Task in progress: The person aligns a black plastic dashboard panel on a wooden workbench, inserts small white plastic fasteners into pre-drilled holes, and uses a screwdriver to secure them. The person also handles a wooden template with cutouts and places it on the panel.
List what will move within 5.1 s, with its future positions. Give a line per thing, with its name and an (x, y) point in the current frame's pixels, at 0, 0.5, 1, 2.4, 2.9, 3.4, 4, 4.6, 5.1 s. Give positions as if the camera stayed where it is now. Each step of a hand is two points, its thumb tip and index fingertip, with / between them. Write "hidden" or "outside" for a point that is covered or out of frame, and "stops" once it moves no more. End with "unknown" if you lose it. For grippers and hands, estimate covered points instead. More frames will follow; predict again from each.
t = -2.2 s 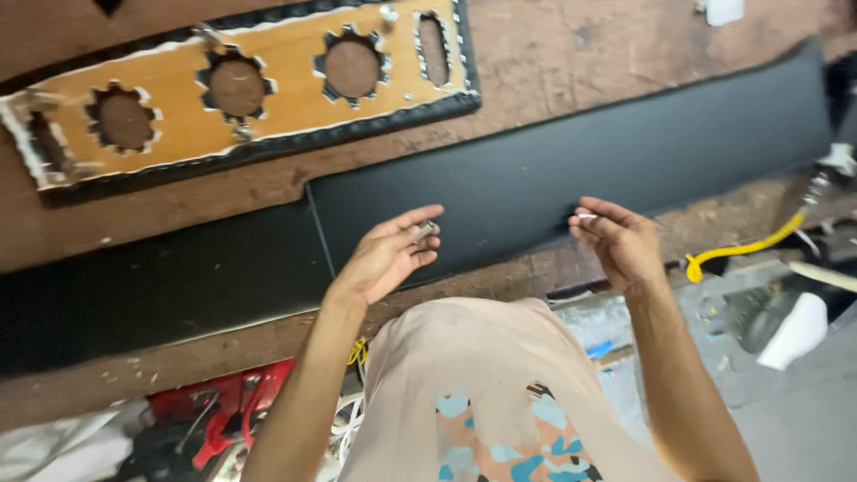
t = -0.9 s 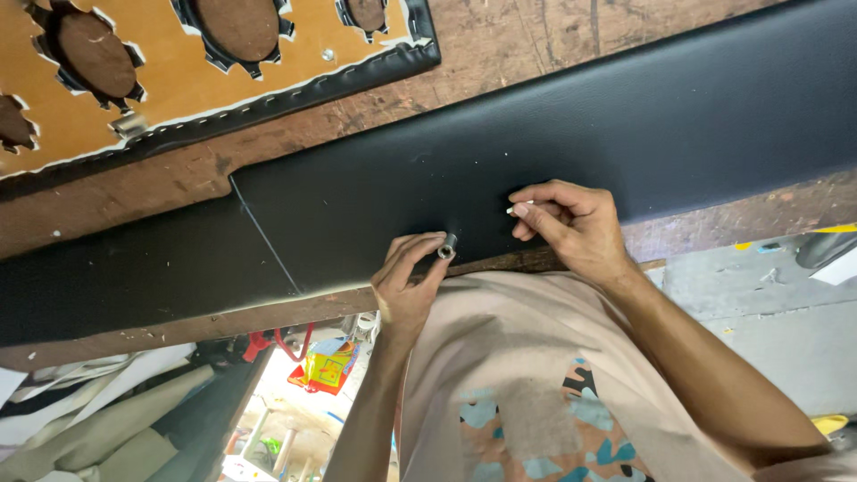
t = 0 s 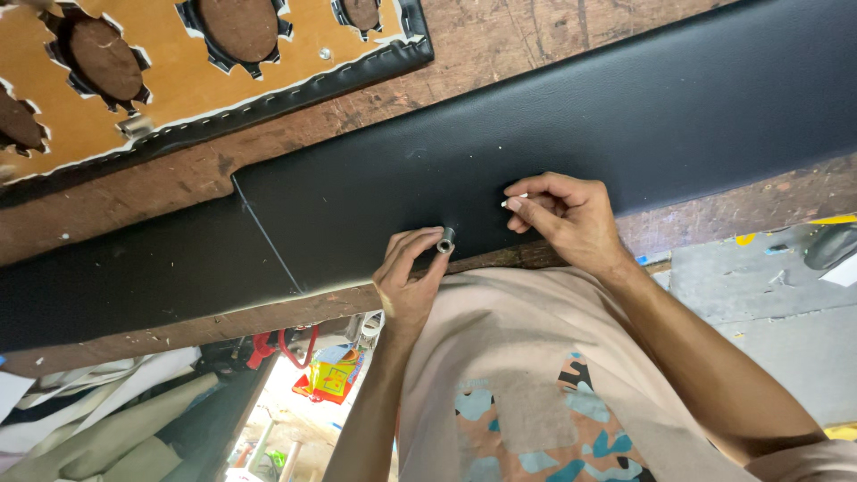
small white pin: (510, 202) (508, 203) (502, 204) (435, 233) (443, 223) (537, 130) outside stops
silver metal spacer: (446, 242) (445, 243) (444, 238) (432, 251) (430, 247) (417, 248) (307, 215) (313, 206) (316, 208)
left hand: (447, 246)/(437, 233) (447, 246)/(437, 232) (447, 247)/(440, 235) (437, 249)/(426, 243) (436, 251)/(425, 241) (428, 250)/(409, 237) (331, 210)/(307, 202) (331, 199)/(301, 189) (332, 201)/(302, 190)
right hand: (516, 202)/(510, 194) (513, 203)/(507, 195) (506, 204)/(502, 197) (449, 241)/(443, 229) (458, 230)/(451, 218) (553, 132)/(553, 118) outside outside outside

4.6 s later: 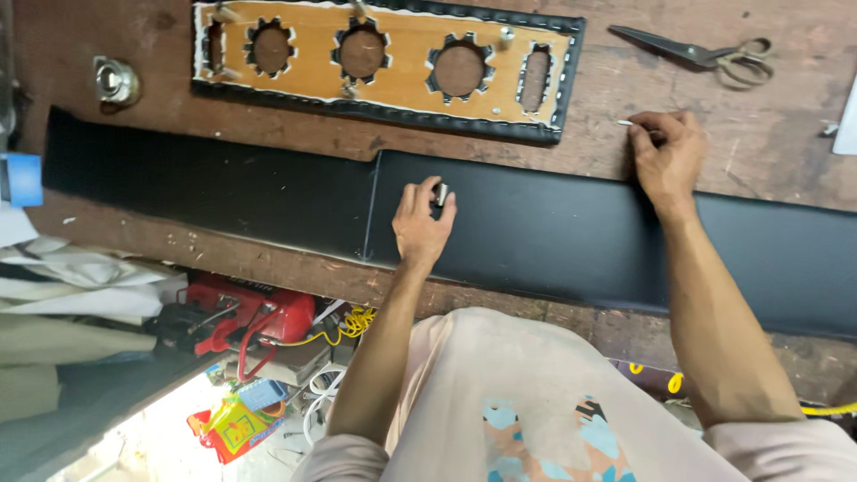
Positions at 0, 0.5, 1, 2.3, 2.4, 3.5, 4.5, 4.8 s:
small white pin: (625, 123) (628, 125) (634, 122) (623, 122) (621, 122) (649, 122) (645, 143) (645, 143)
silver metal spacer: (441, 194) (443, 195) (446, 194) (447, 209) (455, 204) (530, 160) stops
left hand: (452, 196)/(438, 179) (452, 198)/(439, 181) (457, 195)/(445, 178) (458, 203)/(449, 186) (465, 199)/(457, 180) (520, 69)/(511, 26) (521, 53)/(512, 49) (531, 44)/(516, 28)
right hand: (635, 129)/(635, 120) (639, 132)/(640, 122) (644, 128)/(646, 120) (635, 132)/(631, 126) (635, 129)/(632, 124) (653, 127)/(667, 107) (524, 102)/(571, 22) (524, 102)/(571, 23)

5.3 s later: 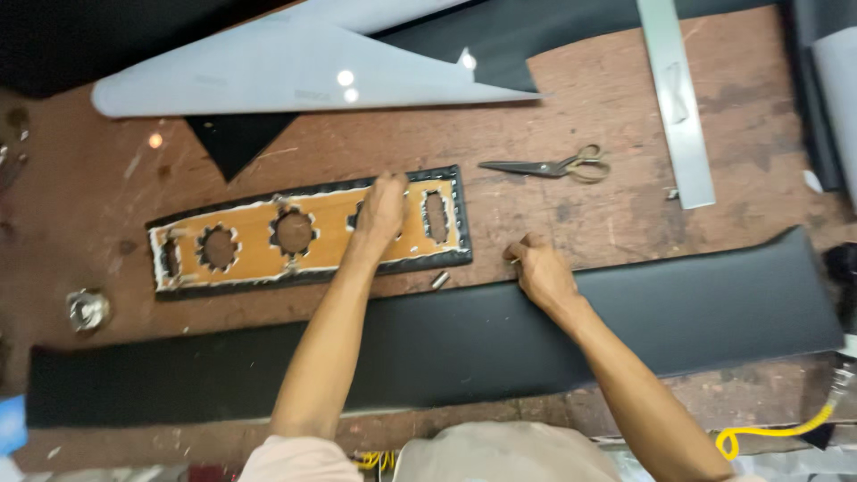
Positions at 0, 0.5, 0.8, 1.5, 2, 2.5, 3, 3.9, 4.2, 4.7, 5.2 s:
small white pin: (534, 238) (548, 225) (546, 225) (532, 220) stops
left hand: (401, 198)/(403, 193) (414, 198)/(405, 209) (481, 272)/(491, 261) (297, 253)/(293, 248) (308, 253)/(305, 259) (299, 260)/(303, 253) (294, 262)/(296, 251) (296, 194)/(289, 183) (300, 188)/(297, 184) (298, 182)/(292, 188) (289, 187)/(288, 178)
right hand: (520, 266)/(510, 258) (548, 227)/(550, 215) (548, 229)/(551, 215) (404, 286)/(399, 266) (332, 297)/(329, 265) (334, 299)/(329, 268) (333, 299)/(324, 267) (331, 292)/(323, 260) stops

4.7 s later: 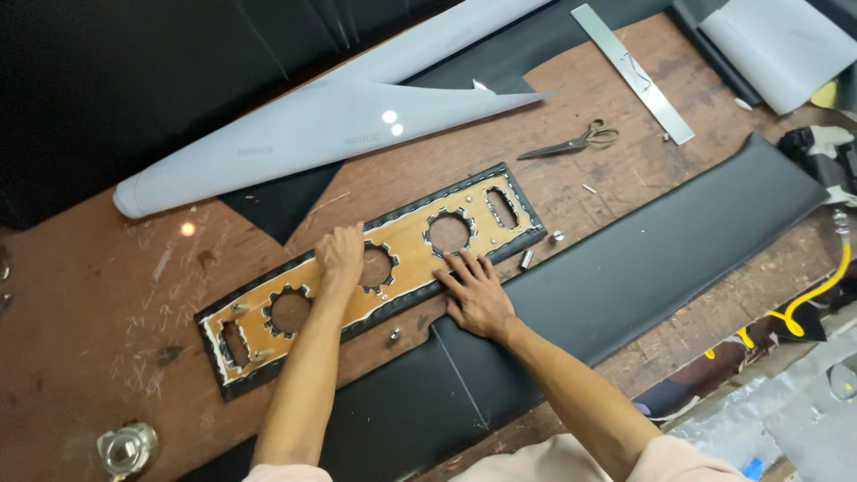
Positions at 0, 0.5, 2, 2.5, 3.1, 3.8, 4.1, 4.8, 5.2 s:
left hand: (359, 231)/(349, 241) (357, 233)/(353, 227) (255, 355)/(235, 344) (253, 348)/(236, 354) (243, 350)/(240, 354) (244, 354)/(239, 362) (279, 352)/(274, 357) (221, 307)/(203, 308) (227, 298)/(218, 316)
right hand: (449, 301)/(436, 270) (449, 304)/(435, 272) (435, 305)/(420, 274) stops

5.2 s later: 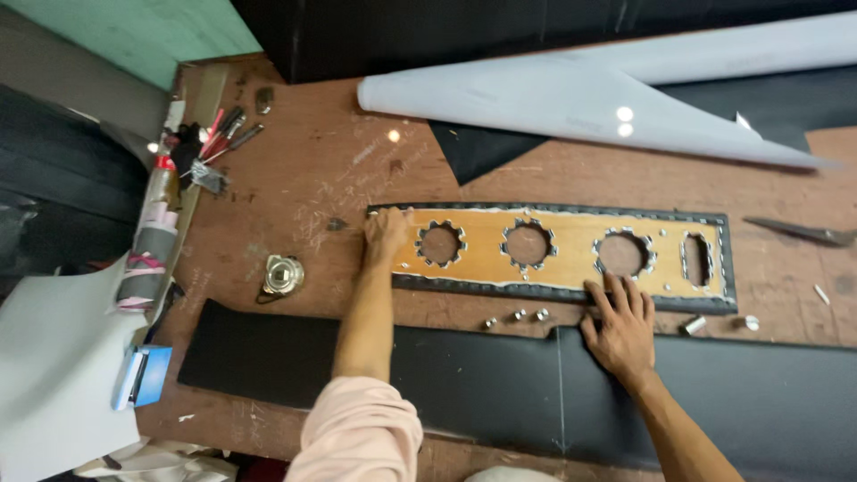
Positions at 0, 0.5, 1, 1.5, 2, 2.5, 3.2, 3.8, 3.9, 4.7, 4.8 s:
silver metal spacer: (694, 325) (694, 325) (694, 325) (694, 325) (694, 325) (694, 325) (694, 325) (694, 325) (694, 325) (641, 304) (641, 305)
left hand: (413, 210)/(398, 219) (412, 207)/(405, 212) (409, 209)/(403, 201) (408, 207)/(402, 213) (470, 298)/(477, 292) (479, 323)/(486, 296) (540, 326)/(538, 299) (554, 327)/(554, 313) (559, 330)/(558, 316) (530, 318)/(526, 306) (530, 320)/(528, 307)
right hand: (586, 317)/(589, 283) (584, 318)/(588, 283) (585, 319)/(589, 284) (586, 320)/(589, 285) (591, 322)/(595, 287) (592, 321)/(594, 285) (607, 322)/(614, 283) (590, 325)/(596, 288) (596, 325)/(605, 290) (624, 306)/(642, 298) (597, 305)/(604, 300)

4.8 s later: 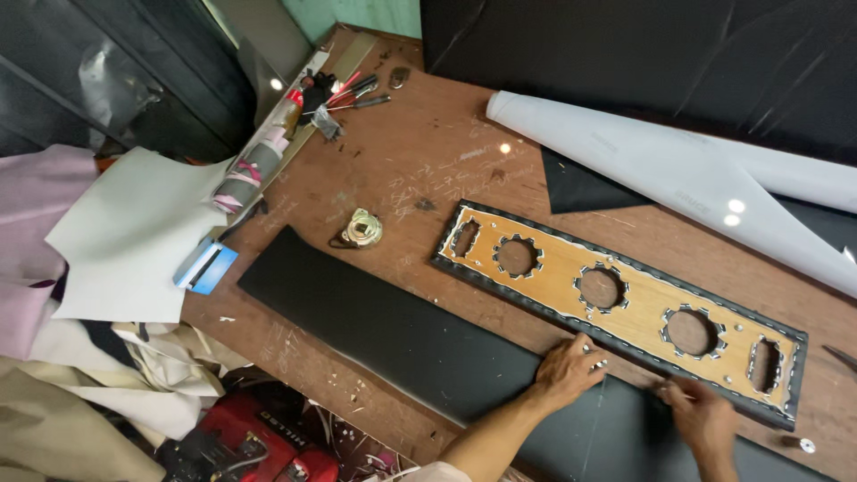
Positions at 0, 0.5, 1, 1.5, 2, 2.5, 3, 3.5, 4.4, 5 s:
silver metal spacer: (720, 403) (721, 408) (721, 414) (707, 415) (705, 406) (705, 406) (705, 406) (705, 406) hidden hidden
silver metal spacer: (803, 446) (803, 446) (803, 446) (803, 446) outside (702, 420) (588, 354) (551, 341) hidden hidden
left hand: (606, 371)/(606, 357) (621, 375)/(620, 356) (667, 402)/(663, 378) (656, 403)/(654, 379) (648, 408)/(646, 384) (627, 414)/(613, 382) (502, 312)/(496, 301) (367, 203)/(364, 195) (371, 90)/(376, 82) (391, 83)/(395, 83)
right hand: (673, 384)/(678, 383) (670, 373)/(675, 371) (718, 421)/(754, 406) (727, 429)/(753, 416) outside (718, 435)/(725, 424) (588, 366)/(589, 349) (557, 355)/(575, 337) (397, 200)/(401, 182) (391, 193)/(393, 178)

